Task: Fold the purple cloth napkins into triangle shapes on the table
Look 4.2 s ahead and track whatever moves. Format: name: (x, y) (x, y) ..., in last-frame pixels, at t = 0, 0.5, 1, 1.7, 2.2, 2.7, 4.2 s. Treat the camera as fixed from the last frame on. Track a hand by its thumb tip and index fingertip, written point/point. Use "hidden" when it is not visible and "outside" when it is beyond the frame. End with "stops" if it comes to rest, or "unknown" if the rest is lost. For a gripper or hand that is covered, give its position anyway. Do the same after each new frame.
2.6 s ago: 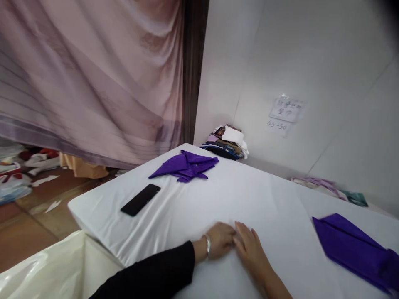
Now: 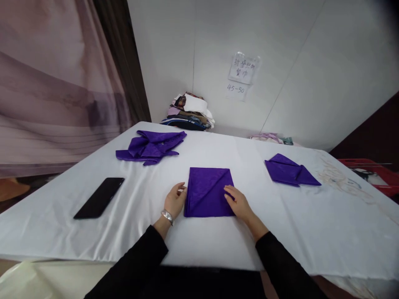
left hand: (187, 189)/(186, 184) (198, 200)/(204, 191) (206, 209)/(211, 203) (199, 199)/(201, 196) (195, 197)/(195, 192) (202, 208)/(200, 195) (190, 184)/(198, 179)
right hand: (226, 195)/(223, 188) (225, 207)/(221, 199) (226, 207)/(221, 197) (222, 185)/(215, 181) (240, 207)/(232, 199) (240, 202)/(235, 196) (234, 209)/(230, 203)

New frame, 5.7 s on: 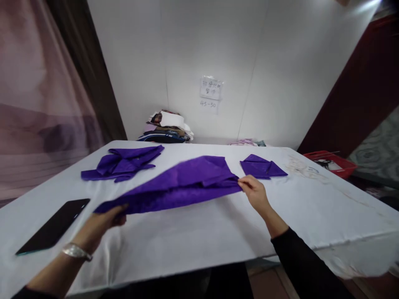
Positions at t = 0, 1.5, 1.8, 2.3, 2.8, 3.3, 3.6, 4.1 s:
purple cloth napkin: (184, 184) (167, 221) (170, 225) (173, 226) (181, 208) (180, 213) (182, 211) (175, 206)
right hand: (240, 182)/(238, 183) (240, 211)/(239, 211) (240, 210)/(239, 210) (243, 207)/(244, 207) (239, 211)/(239, 210) (234, 211)/(233, 206) stops

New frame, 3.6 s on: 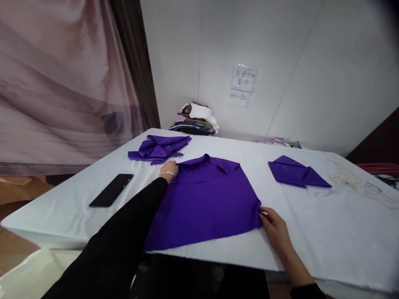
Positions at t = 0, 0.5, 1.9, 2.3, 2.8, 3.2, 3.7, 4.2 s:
purple cloth napkin: (204, 200) (199, 194) (204, 195) (202, 193) (204, 190) (222, 186) (230, 186) (233, 189)
left hand: (178, 165)/(177, 165) (171, 146)/(167, 145) (177, 182)/(178, 176) (145, 220)/(157, 212) (157, 206)/(167, 205) (209, 187)/(213, 186) (229, 192)/(234, 187) (213, 188)/(213, 180)
right hand: (260, 214)/(258, 208) (259, 213)/(257, 207) (251, 189)/(248, 184) (263, 215)/(258, 207) (219, 234)/(214, 214) (197, 214)/(209, 188) (254, 209)/(251, 201) (264, 209)/(262, 199)

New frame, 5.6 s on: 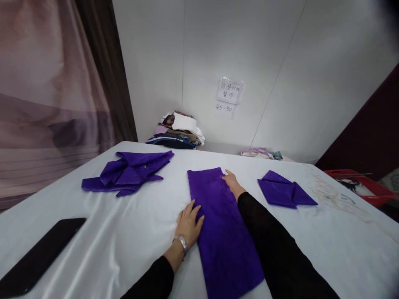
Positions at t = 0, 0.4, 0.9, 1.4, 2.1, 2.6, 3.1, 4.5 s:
purple cloth napkin: (221, 223) (220, 219) (217, 216) (217, 218) (215, 219) (218, 220) (217, 218) (223, 216)
right hand: (221, 178)/(225, 171) (222, 176)/(227, 170) (221, 172)/(225, 165) (212, 180)/(215, 174) (198, 181)/(203, 174) (202, 199)/(204, 189) (253, 233)/(256, 219) outside/(201, 257)

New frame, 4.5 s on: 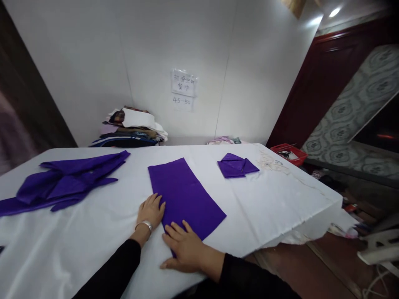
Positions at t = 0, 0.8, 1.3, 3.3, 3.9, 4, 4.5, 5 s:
purple cloth napkin: (183, 198) (185, 202) (185, 198) (163, 203) (174, 209) (175, 208) (172, 210) (175, 208)
left hand: (162, 202)/(161, 196) (164, 187)/(160, 181) (160, 169)/(155, 166) unknown
right hand: (160, 268)/(162, 234) (172, 243)/(171, 219) (177, 244)/(173, 222) (217, 216)/(206, 209) (180, 225)/(175, 210) (160, 230)/(161, 211) (220, 205)/(223, 194) (161, 203)/(167, 190)

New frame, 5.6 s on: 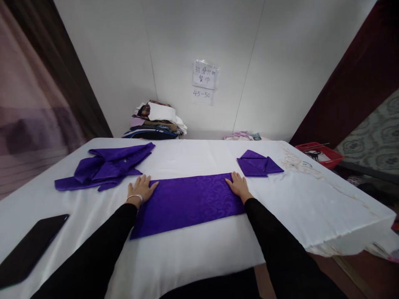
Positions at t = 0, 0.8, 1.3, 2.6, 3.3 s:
purple cloth napkin: (193, 202) (197, 200) (197, 200) (223, 196) (225, 193)
left hand: (158, 183)/(151, 177) (173, 192)/(168, 183) (148, 210)/(140, 199) (233, 202)/(232, 194) (221, 216)/(217, 201)
right hand: (227, 179)/(233, 173) (231, 197)/(234, 187) (200, 214)/(201, 197) (241, 184)/(229, 186) (238, 185)/(232, 174)

